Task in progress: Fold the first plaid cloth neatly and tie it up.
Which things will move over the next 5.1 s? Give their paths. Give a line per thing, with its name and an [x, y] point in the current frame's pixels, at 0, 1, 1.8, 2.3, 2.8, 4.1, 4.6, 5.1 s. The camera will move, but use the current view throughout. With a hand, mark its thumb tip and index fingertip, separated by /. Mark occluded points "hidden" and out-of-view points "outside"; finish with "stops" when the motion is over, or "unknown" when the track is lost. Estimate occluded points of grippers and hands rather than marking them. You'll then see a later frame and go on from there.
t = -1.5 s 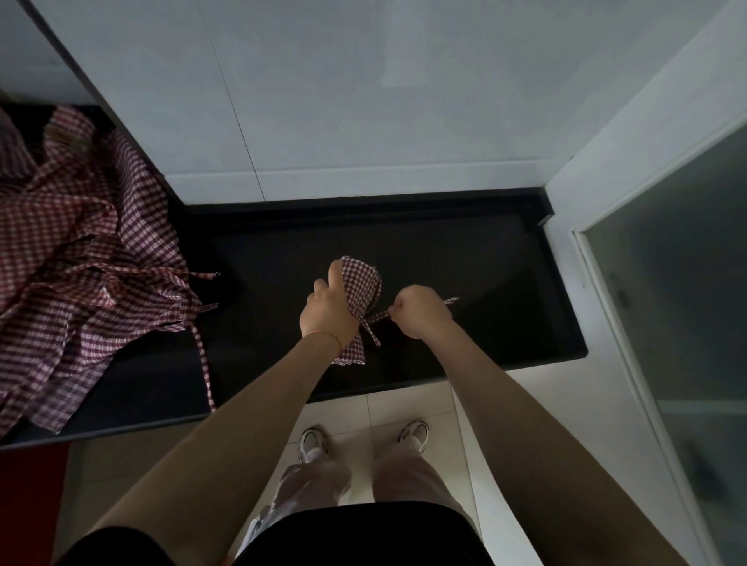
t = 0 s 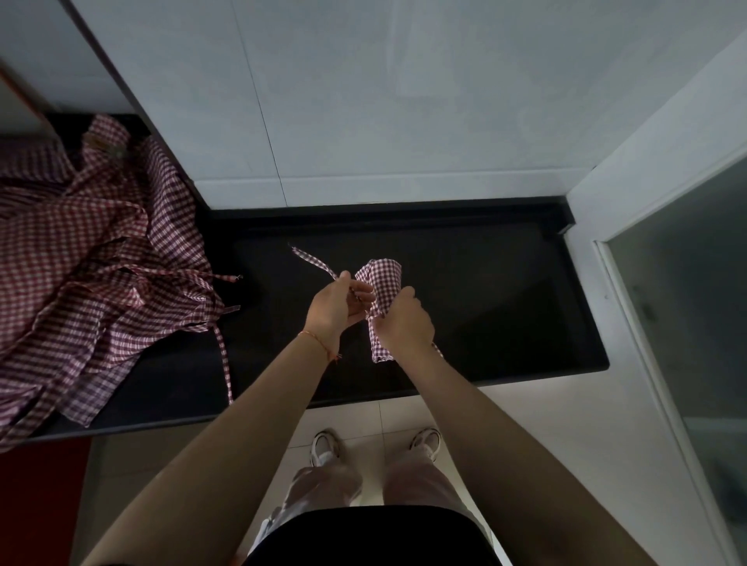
left hand: [346, 275]/[370, 290] [388, 324]/[389, 291] [384, 287]/[398, 287] [391, 290]/[393, 304] [387, 275]/[390, 286] [367, 292]/[375, 293] [354, 293]/[363, 298] [358, 291]/[358, 293]
right hand: [377, 315]/[400, 298] [389, 296]/[381, 300] [386, 285]/[383, 285] [404, 287]/[397, 282] [396, 300]/[388, 302] [387, 311]/[391, 324] [402, 303]/[399, 302] [390, 318]/[391, 311]

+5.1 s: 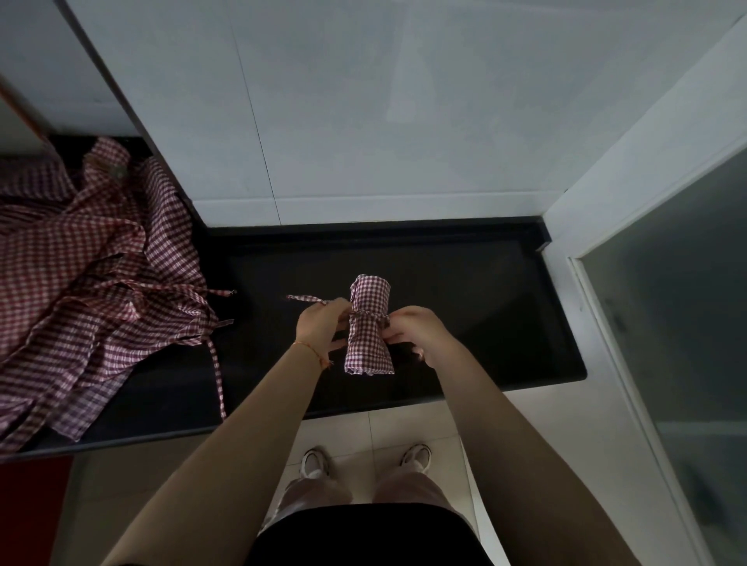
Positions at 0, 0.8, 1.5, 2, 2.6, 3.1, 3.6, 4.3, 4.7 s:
left hand: [349, 304]/[348, 307] [359, 313]/[361, 326] [349, 308]/[353, 316] [367, 312]/[370, 308] [364, 308]/[369, 316] [365, 309]/[371, 318] [368, 306]/[373, 317] [366, 309]/[365, 300] [372, 305]/[362, 302]
right hand: [379, 331]/[380, 324] [376, 318]/[376, 321] [383, 316]/[383, 317] [372, 309]/[371, 319] [379, 296]/[363, 292] [381, 311]/[375, 322] [370, 312]/[361, 304] [372, 314]/[377, 303] [366, 309]/[366, 301]

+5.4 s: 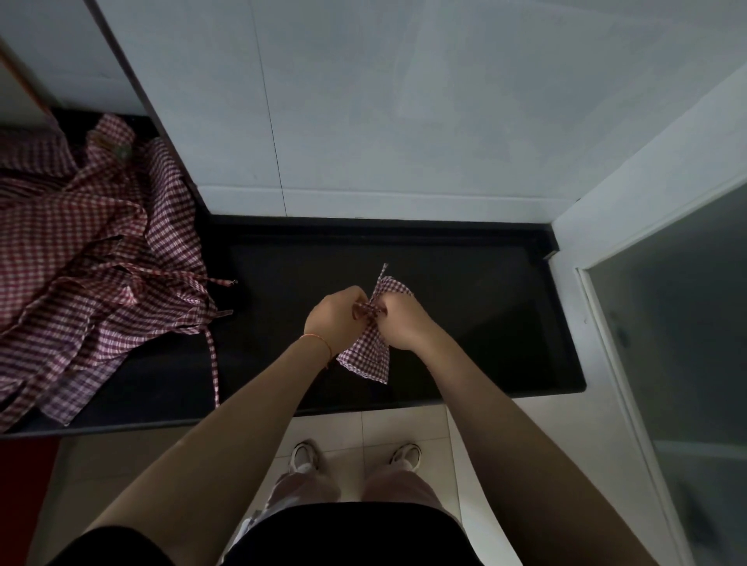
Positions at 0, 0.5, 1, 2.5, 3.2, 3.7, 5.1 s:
dark red plaid cloth bundle: [372, 328] [371, 319] [374, 329] [371, 322] [402, 42] outside outside
left hand: [368, 310]/[366, 307] [361, 309]/[359, 305] [376, 319]/[374, 316] [380, 320]/[374, 298] [375, 22]/outside unknown
right hand: [377, 313]/[375, 309] [380, 318]/[374, 319] [381, 320]/[374, 316] [387, 304]/[381, 304] outside unknown

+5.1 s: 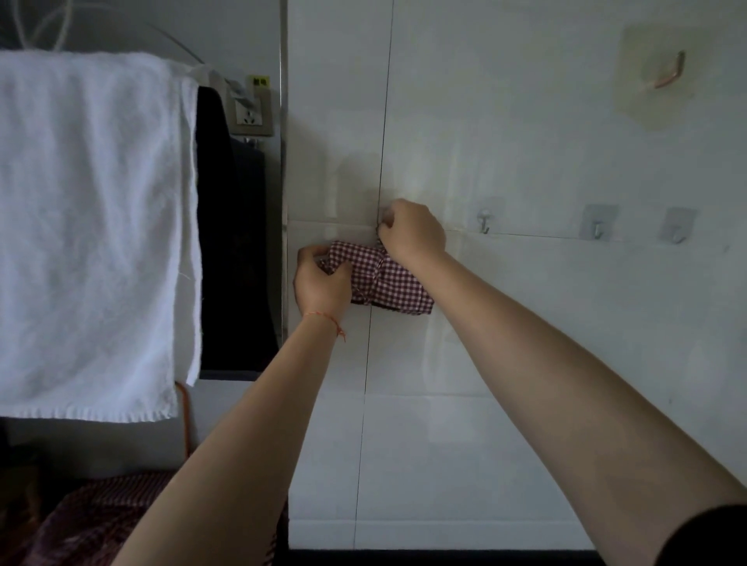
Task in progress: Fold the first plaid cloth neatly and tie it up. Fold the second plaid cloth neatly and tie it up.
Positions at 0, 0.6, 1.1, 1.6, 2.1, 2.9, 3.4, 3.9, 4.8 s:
dark red plaid cloth bundle: [378, 278] [374, 281] [380, 280] [378, 284] [383, 292] stops
red and white plaid apron: outside outside outside outside outside outside outside outside [404, 507]
left hand: [343, 260]/[328, 246] [344, 275]/[327, 242] [369, 290]/[363, 253] [366, 299]/[345, 259] [336, 536]/[319, 549] outside outside/[173, 564] [109, 564]/[110, 553] [421, 444]/[398, 435]
right hand: [388, 220]/[389, 227] [393, 245]/[397, 241] [385, 280]/[401, 245] [390, 288]/[413, 253] [393, 541]/[399, 558] outside outside [278, 468]/[274, 472] [578, 402]/[572, 393]

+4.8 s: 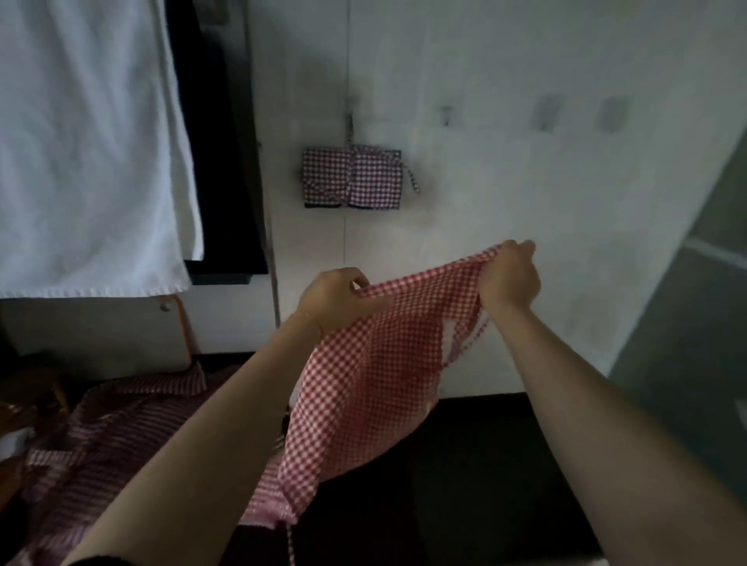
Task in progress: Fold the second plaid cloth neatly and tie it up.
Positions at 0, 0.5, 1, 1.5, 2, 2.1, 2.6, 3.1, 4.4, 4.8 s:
red and white plaid apron: [379, 368] [570, 384] [533, 323] [510, 342] [512, 369] [504, 362] [554, 420] [493, 465] [452, 394] [469, 444]
left hand: [387, 297]/[369, 294] [420, 318]/[412, 324] [413, 215]/[416, 211] [404, 188]/[389, 200] [378, 238]/[365, 233] [374, 229]/[367, 225] [398, 348]/[378, 356] [391, 466]/[379, 470] [382, 417]/[384, 413] [403, 468]/[391, 454]
right hand: [508, 262]/[505, 258] [580, 287]/[576, 288] [626, 210]/[619, 209] [626, 192]/[627, 208] [565, 228]/[564, 233] [565, 223]/[565, 224] [542, 367]/[560, 379] [485, 478]/[488, 467] [462, 405]/[463, 408] [476, 462]/[473, 441]

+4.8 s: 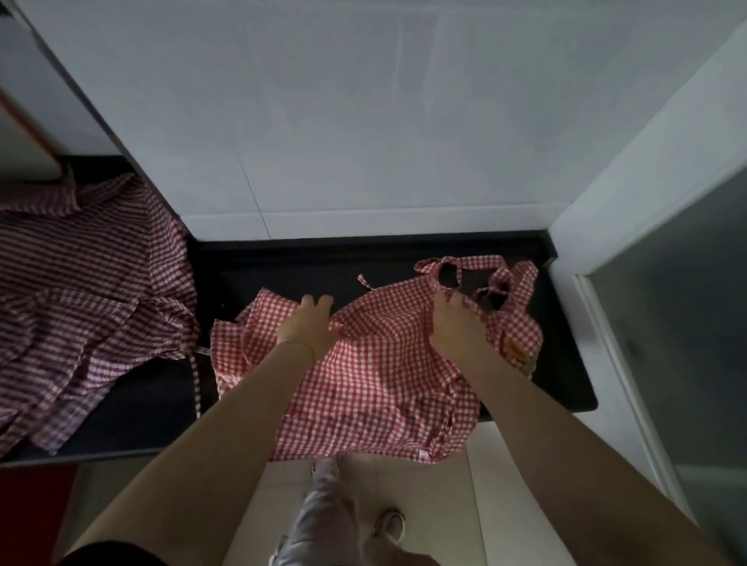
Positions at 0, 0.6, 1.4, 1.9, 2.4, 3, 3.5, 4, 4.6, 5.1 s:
red and white plaid apron: [379, 373] [385, 368] [365, 331] [359, 333] [360, 341] [363, 342] [373, 353] [377, 359] [378, 341] [368, 335]
left hand: [339, 324]/[328, 304] [353, 327]/[340, 313] [274, 204]/[278, 200] [377, 356]/[373, 314] [385, 340]/[369, 303] [398, 382]/[386, 311] [420, 352]/[412, 329] [399, 336]/[369, 305] [348, 311]/[340, 295] [322, 309]/[293, 287]
right hand: [433, 321]/[437, 295] [436, 289]/[427, 280] [450, 203]/[452, 204] [409, 318]/[402, 306] [482, 318]/[484, 308] [510, 350]/[511, 341] [499, 345]/[506, 343] [433, 341]/[432, 316] [390, 308]/[394, 282] [396, 296]/[416, 276]

